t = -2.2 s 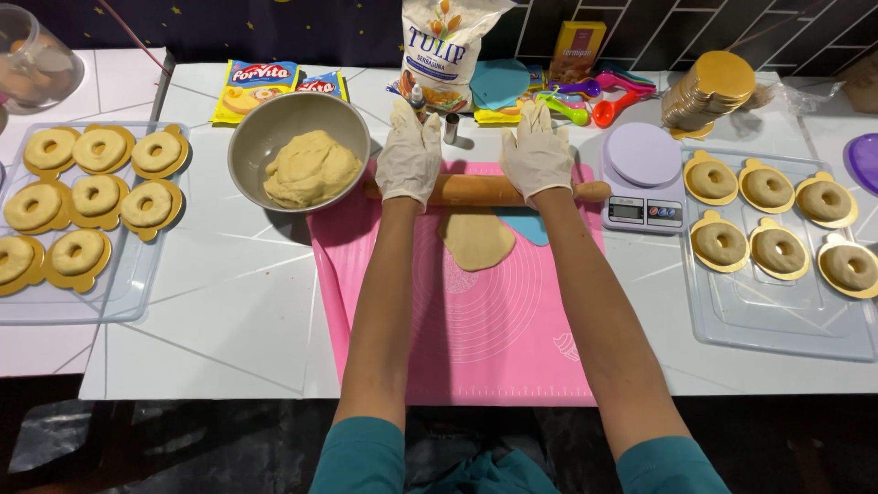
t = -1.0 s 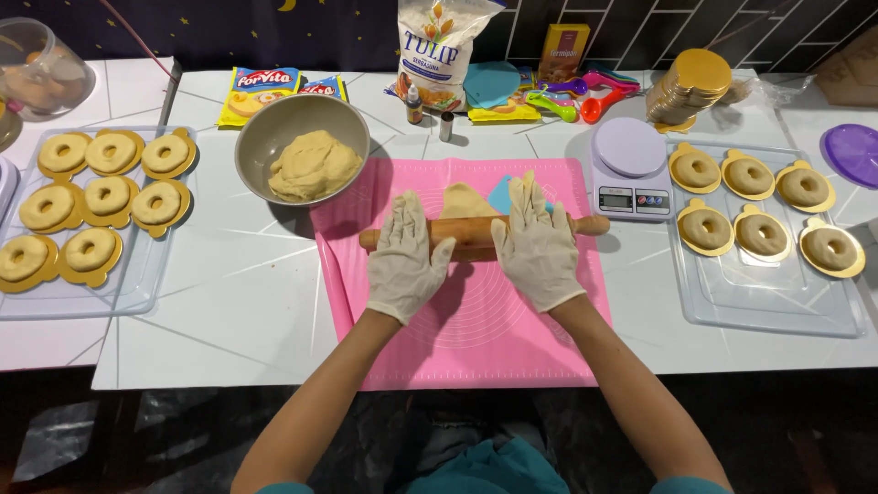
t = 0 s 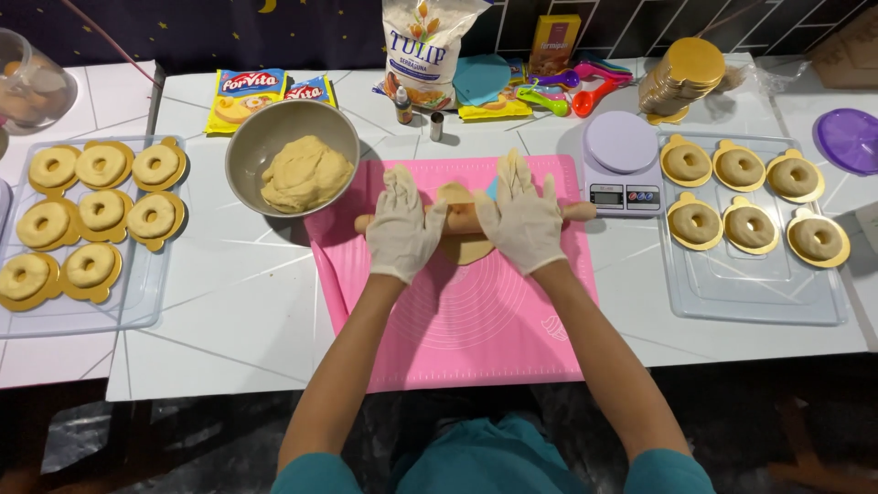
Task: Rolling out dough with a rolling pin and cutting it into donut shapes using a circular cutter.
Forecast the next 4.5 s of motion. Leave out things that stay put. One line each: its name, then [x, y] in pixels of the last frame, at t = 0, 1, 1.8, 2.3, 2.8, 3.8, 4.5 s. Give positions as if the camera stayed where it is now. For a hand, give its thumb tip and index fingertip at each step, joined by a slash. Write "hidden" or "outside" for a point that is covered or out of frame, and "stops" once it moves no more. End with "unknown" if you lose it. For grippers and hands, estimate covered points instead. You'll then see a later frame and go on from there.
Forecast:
wooden rolling pin: [475, 218] [477, 236] [475, 216] [477, 224] [479, 230] [477, 235] [474, 222]
left hand: [446, 201]/[405, 174] [446, 243]/[412, 212] [444, 206]/[412, 176] [450, 230]/[415, 191] [448, 239]/[416, 202] [440, 242]/[407, 208] [438, 210]/[405, 183]
right hand: [475, 195]/[496, 158] [483, 231]/[501, 191] [482, 193]/[498, 161] [483, 216]/[497, 173] [486, 225]/[501, 183] [477, 234]/[501, 193] [476, 205]/[491, 168]

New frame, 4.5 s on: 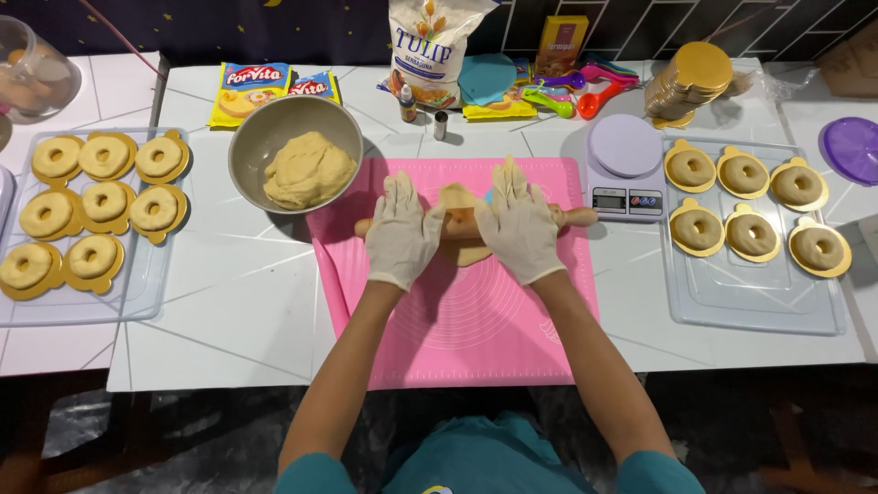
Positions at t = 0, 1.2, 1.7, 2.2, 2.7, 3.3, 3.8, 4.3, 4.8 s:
wooden rolling pin: [476, 222] [478, 250] [474, 214] [477, 241] [474, 214] [470, 180] [468, 161] stops
left hand: [440, 210]/[407, 182] [453, 285]/[416, 239] [440, 187]/[401, 160] [445, 258]/[410, 213] [446, 282]/[410, 238] [446, 290]/[415, 251] stops
right hand: [478, 206]/[495, 169] [486, 271]/[498, 228] [475, 191]/[500, 157] [476, 246]/[498, 202] [479, 235]/[496, 186] [481, 176]/[492, 176] [476, 165]/[482, 138] [467, 170]/[494, 152] [544, 165]/[599, 108]

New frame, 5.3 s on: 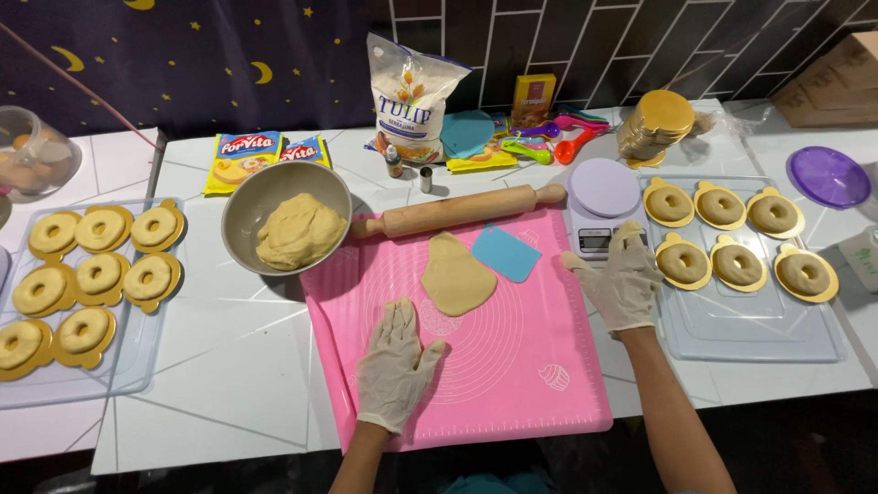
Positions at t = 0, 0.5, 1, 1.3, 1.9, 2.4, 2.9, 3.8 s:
blue plastic dough scraper: [505, 254] [505, 254] [494, 252] [492, 246] [452, 273] [532, 245] [522, 245] [522, 245]
larger piece of pale dough: [457, 276] [457, 276] [457, 276] [457, 276] [457, 276] [457, 276] [457, 276] [449, 296]
right hand: [562, 260]/[630, 222] [570, 246]/[611, 260] [499, 277]/[521, 248] [497, 241]/[504, 236] [480, 270]/[463, 267] [541, 247]/[545, 231] [487, 274]/[493, 244] [450, 280]/[468, 277]

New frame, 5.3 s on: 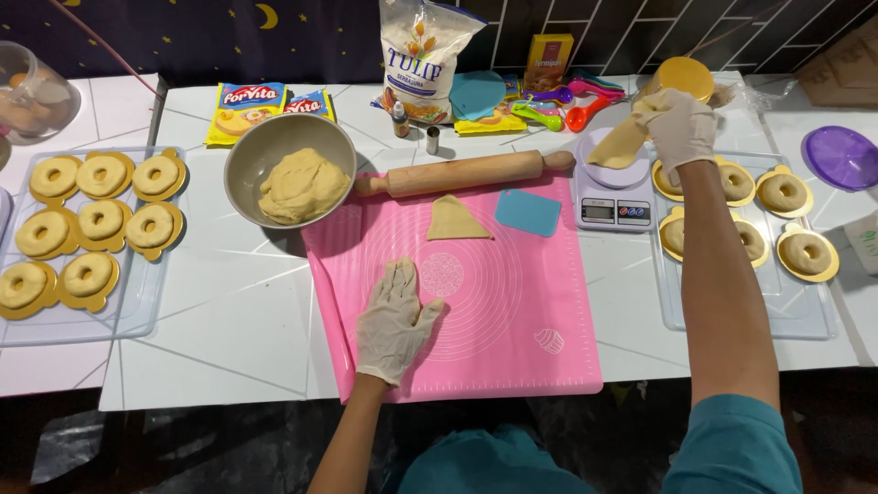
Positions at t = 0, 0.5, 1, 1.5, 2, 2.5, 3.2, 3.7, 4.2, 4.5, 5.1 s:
blue plastic dough scraper: [528, 211] [528, 211] [516, 209] [519, 229] stops
larger piece of pale dough: [621, 141] [606, 153] stops
smaller triangular piece of dough: [454, 221] [454, 221] [454, 221] [454, 221] [446, 220] [441, 224] [417, 222] [460, 210] [484, 234] [492, 236] hidden
left hand: [441, 301]/[408, 262] [442, 303]/[409, 264] [440, 304]/[408, 265] [440, 303]/[407, 264] [438, 302]/[406, 265] [438, 304]/[406, 265] [407, 243]/[403, 224] [331, 192]/[313, 177] [311, 160]/[296, 139] [338, 171]/[325, 146] [382, 178]/[381, 167]
right hand: [633, 113]/[639, 108] [585, 115]/[594, 112] [495, 219]/[515, 199] [561, 148]/[570, 155] [448, 217]/[477, 211] [441, 212]/[443, 216] [420, 211]/[424, 196] [457, 233]/[455, 210] [487, 237]/[482, 222] [495, 234]/[492, 220] [619, 150]/[626, 138]

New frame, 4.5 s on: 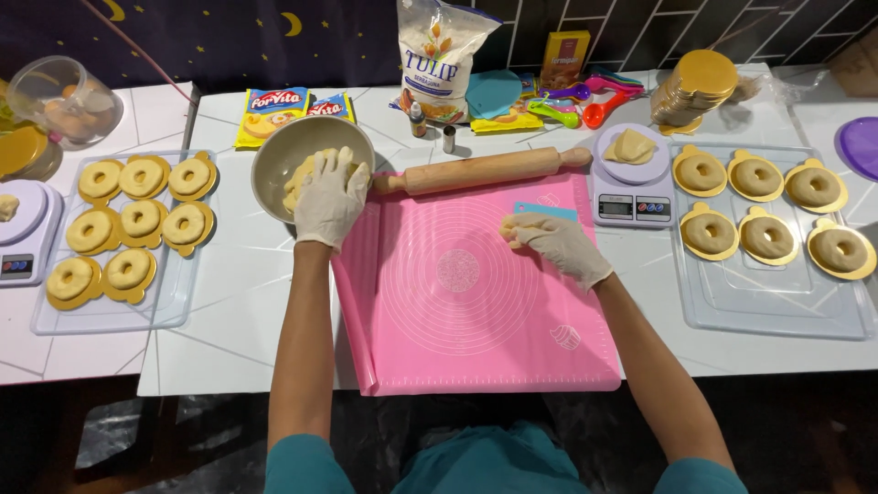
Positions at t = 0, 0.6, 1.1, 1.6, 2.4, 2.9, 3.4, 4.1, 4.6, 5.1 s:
larger piece of pale dough: [628, 147] [623, 144] [624, 131] [483, 190] [464, 197] [455, 202] [461, 218] [463, 203] [464, 200] [466, 217]
left hand: [360, 169]/[348, 146] [402, 175]/[401, 163] [429, 189]/[442, 177] [441, 178]/[450, 168] [432, 175]/[445, 161] [437, 180]/[462, 169] [429, 172]/[461, 166] [446, 180]/[452, 178] [423, 171]/[451, 170] [425, 172]/[462, 158]
right hand: [513, 229]/[510, 215] [640, 145]/[648, 133] [628, 120]/[642, 115] [514, 147]/[477, 165] [482, 166]/[453, 173] [478, 160]/[463, 180] [479, 161]/[478, 167] [501, 173]/[470, 172] [487, 167]/[480, 194] [491, 161]/[465, 194]

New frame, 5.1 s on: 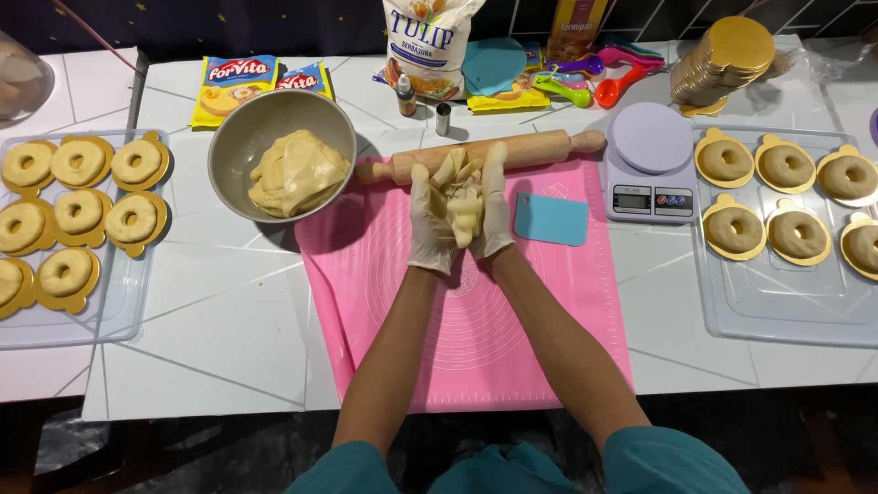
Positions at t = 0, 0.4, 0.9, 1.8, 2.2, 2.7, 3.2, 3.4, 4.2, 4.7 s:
larger piece of pale dough: [465, 217] [460, 195] [469, 220] [461, 203] [467, 229] [464, 191] [464, 207] [457, 220] [476, 193] [450, 210]
left hand: [415, 159]/[459, 142] [416, 160]/[456, 144] [411, 163]/[459, 144] [410, 164]/[466, 147] [406, 169]/[463, 152] [416, 171]/[436, 157] [408, 163]/[440, 151] [403, 166]/[446, 154] [408, 167]/[441, 151] [406, 155]/[453, 156]
right hand: [496, 148]/[464, 188] [480, 153]/[465, 171] [492, 166]/[463, 187] [478, 150]/[464, 161] [503, 179]/[464, 218] [500, 170]/[453, 192] [493, 149]/[449, 159] [494, 152]/[457, 172] [483, 175]/[480, 216] [484, 221]/[485, 224]

